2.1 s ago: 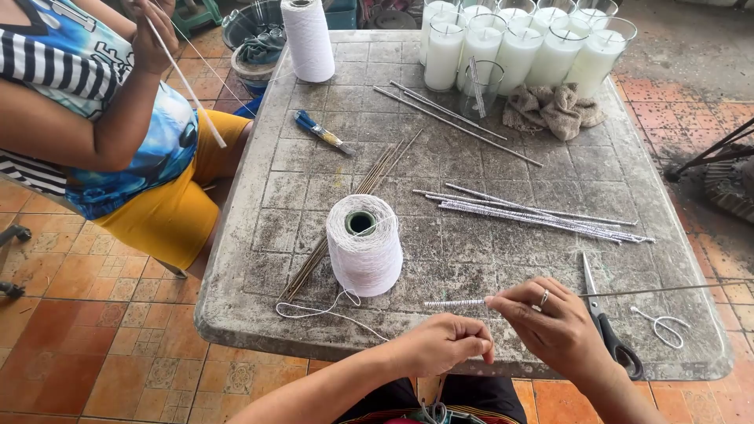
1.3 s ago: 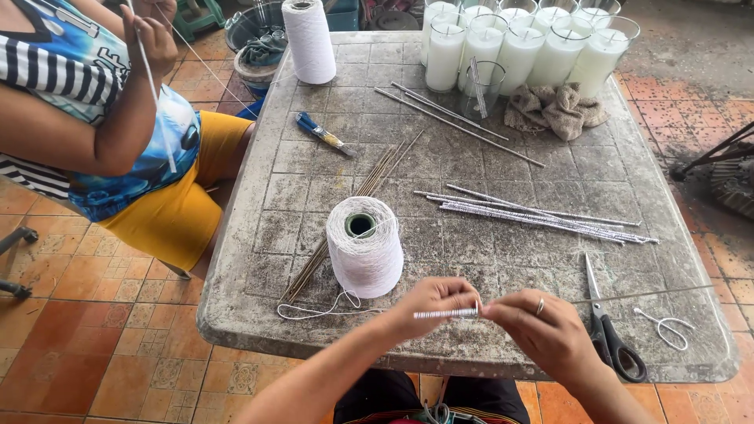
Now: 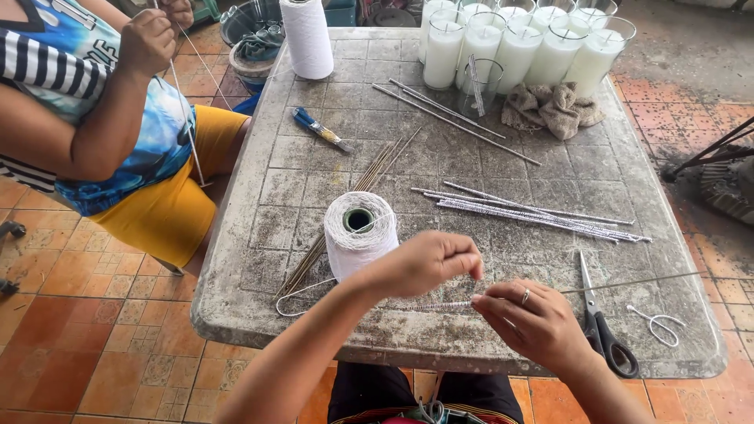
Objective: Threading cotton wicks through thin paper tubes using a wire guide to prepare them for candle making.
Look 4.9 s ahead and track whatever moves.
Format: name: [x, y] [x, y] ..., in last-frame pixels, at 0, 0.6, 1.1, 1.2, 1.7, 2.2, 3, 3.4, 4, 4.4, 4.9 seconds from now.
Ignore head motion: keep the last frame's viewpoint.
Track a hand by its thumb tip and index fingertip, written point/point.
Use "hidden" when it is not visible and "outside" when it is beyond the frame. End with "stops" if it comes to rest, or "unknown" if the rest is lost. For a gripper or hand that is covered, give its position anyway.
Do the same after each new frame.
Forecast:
thin stick partly wrapped in white thread: [561, 292] [561, 289] [563, 287] [566, 287] [560, 282] [580, 293] [557, 282] [530, 281] [550, 276] [517, 287] [523, 273]
strand of white cotton wick thread: [324, 286] [330, 303] [364, 296] [338, 299] [358, 314] [355, 307] [350, 314] [354, 315] [336, 317] [338, 314] [342, 317]
left hand: [477, 265]/[475, 284] [483, 300]/[475, 314] [486, 334]/[486, 350] [482, 302]/[468, 318] [491, 334]/[486, 346] [491, 326]/[493, 342] [461, 328]/[461, 343] [471, 289]/[479, 289] [465, 276]/[459, 290] [467, 312]/[467, 323] [468, 334]/[479, 334]
right hand: [478, 310]/[478, 301] [480, 309]/[479, 304] [490, 302]/[483, 293] [484, 304]/[482, 301] [496, 295]/[481, 288] [501, 312]/[493, 303] [504, 297]/[495, 287] [481, 282]/[474, 270] [477, 297]/[469, 288] [476, 317]/[467, 311] [487, 331]/[475, 333]

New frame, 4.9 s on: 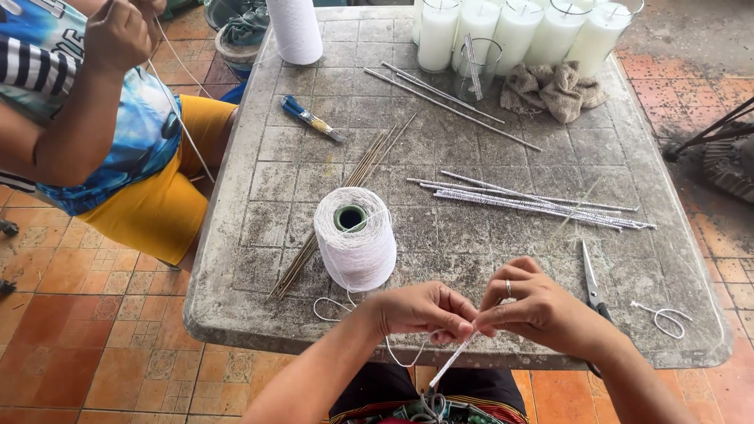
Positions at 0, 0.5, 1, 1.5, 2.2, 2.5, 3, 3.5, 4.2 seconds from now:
thin stick partly wrapped in white thread: [524, 269] [461, 217] [452, 210] [455, 212] [459, 206] [458, 218] [449, 215] [454, 223] [446, 236]
strand of white cotton wick thread: [336, 318] [349, 311] [352, 312] [352, 310] [355, 310] [356, 312] stops
left hand: [466, 332]/[479, 332] [467, 287]/[466, 284] [471, 286]/[473, 278] [469, 284]/[469, 282] [469, 284]/[467, 281] [469, 287]/[467, 283] [467, 281]/[464, 276] [470, 281]/[469, 279] [466, 285]/[466, 281]
right hand: [486, 331]/[474, 333] [479, 306]/[488, 266] [474, 303]/[481, 282] [481, 302]/[480, 272] [465, 304]/[461, 304] [466, 304]/[466, 305] [505, 336]/[499, 325] [584, 403]/[559, 404] [470, 302]/[461, 297]

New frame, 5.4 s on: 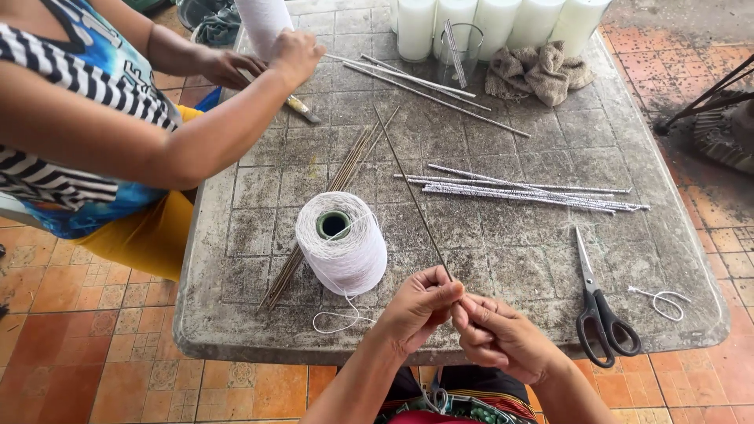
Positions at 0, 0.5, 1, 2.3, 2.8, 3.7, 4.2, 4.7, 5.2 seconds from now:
thin stick partly wrapped in white thread: [423, 219] [425, 225] [427, 224] [425, 216] [436, 218] [429, 226] [435, 233] [429, 234] [431, 242]
strand of white cotton wick thread: [349, 324] [351, 328] [352, 334] [349, 329] [348, 329] [353, 329] [354, 329] [359, 326] [368, 318]
left hand: [459, 288]/[451, 292] [459, 291]/[467, 282] [459, 298]/[470, 287] [454, 279]/[456, 272] [457, 282]/[456, 283] [458, 281]/[453, 279] [459, 282]/[453, 282] [463, 290]/[453, 293] [462, 293]/[448, 294]
right hand: [464, 301]/[462, 323] [469, 309]/[471, 335] [479, 314]/[481, 339] [469, 295]/[455, 310] [453, 303]/[458, 297] [473, 289]/[455, 292] [468, 294]/[455, 308] [469, 301]/[463, 321] [470, 307]/[472, 330]

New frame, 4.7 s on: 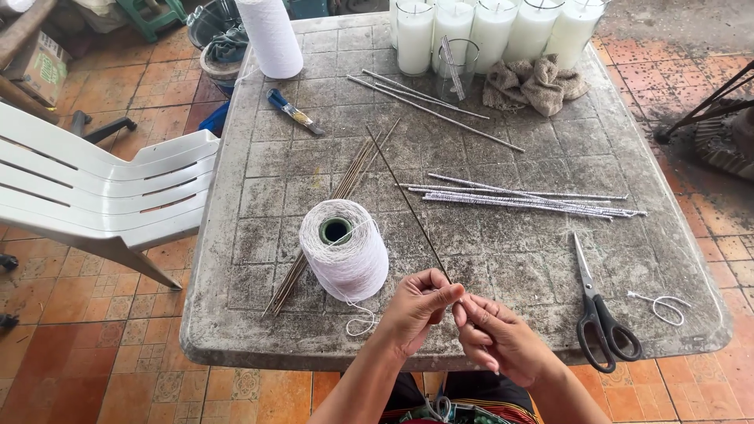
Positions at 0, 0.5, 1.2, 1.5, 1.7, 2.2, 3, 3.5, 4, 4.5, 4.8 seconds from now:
thin stick partly wrapped in white thread: [426, 238] [428, 245] [428, 240] [431, 244] [427, 254] [432, 258] [427, 259] [432, 267] [438, 260] stops
strand of white cotton wick thread: [359, 327] [368, 319] [365, 310] [365, 311] [366, 310] [367, 315] [368, 311] [366, 310] stops
right hand: [466, 302]/[461, 322] [467, 309]/[469, 331] [469, 313]/[474, 338] [468, 311]/[471, 335] [468, 312]/[472, 339] [470, 314]/[473, 341] [471, 318]/[476, 343] [463, 318]/[466, 334] [459, 309]/[451, 308] [459, 303]/[450, 310] [456, 307]/[456, 312]

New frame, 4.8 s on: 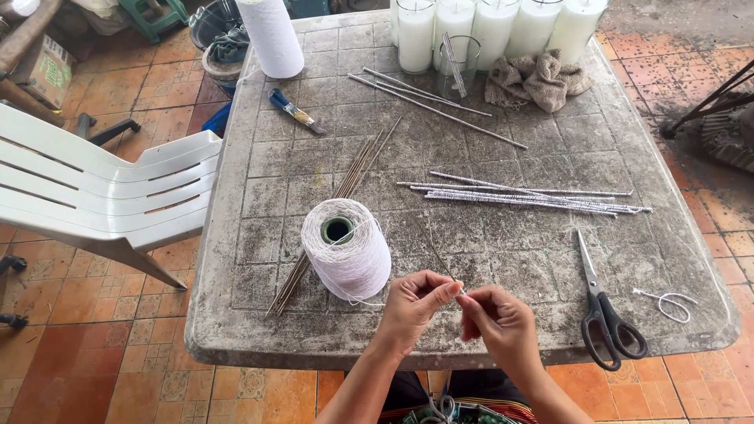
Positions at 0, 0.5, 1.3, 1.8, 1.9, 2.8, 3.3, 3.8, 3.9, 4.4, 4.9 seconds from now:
thin stick partly wrapped in white thread: [443, 261] [447, 266] [449, 279] [447, 283] [444, 289] [452, 292] [454, 296] [459, 285] [458, 286] [471, 287] [469, 295]
strand of white cotton wick thread: [369, 303] [369, 302] [369, 302] [363, 308] [366, 306] [370, 303] [372, 300] [378, 300] [383, 293] [388, 289] [408, 285]
left hand: [457, 289]/[457, 290] [458, 292]/[468, 289] [453, 289]/[459, 291] [455, 291]/[458, 294] [454, 291]/[442, 299] [457, 291]/[445, 298] [452, 295]/[460, 294] [459, 292]/[465, 284] [459, 294]/[464, 287] [458, 299]/[460, 298] [478, 304]/[483, 287]
right hand: [460, 305]/[460, 310] [469, 304]/[457, 318] [471, 308]/[473, 332] [475, 314]/[479, 340] [471, 318]/[477, 344] [476, 323]/[484, 348] [478, 325]/[485, 350] [468, 302]/[460, 309] [470, 300]/[458, 310] [472, 309]/[474, 286] [476, 312]/[470, 292]

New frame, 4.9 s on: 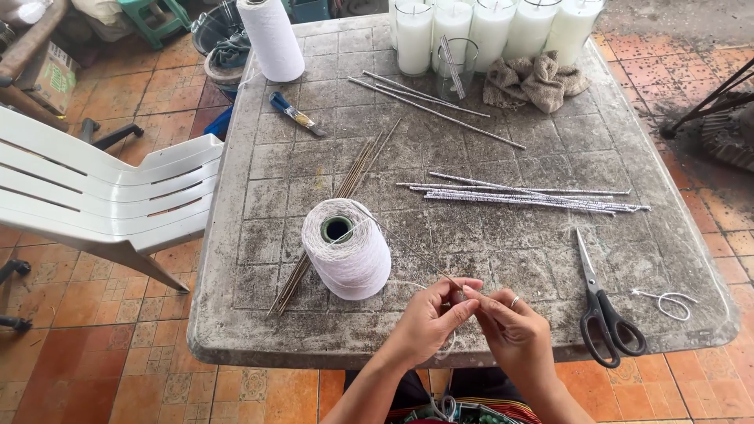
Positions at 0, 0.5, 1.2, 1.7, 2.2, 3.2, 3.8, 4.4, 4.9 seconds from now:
strand of white cotton wick thread: [406, 283] [384, 294] [380, 302] stops
left hand: [475, 300]/[480, 284] [464, 301]/[465, 304] [470, 299]/[473, 288] [469, 296]/[464, 295] [472, 299]/[461, 302] [466, 294]/[461, 302] [459, 290]/[467, 282] [458, 294]/[463, 285] [460, 296]/[460, 293]
right hand: [474, 309]/[468, 289] [472, 311]/[477, 284] [478, 309]/[482, 297] [468, 312]/[464, 313] [479, 308]/[468, 334] [473, 306]/[479, 334] [468, 306]/[467, 309] [468, 303]/[461, 309] [465, 305]/[453, 312]

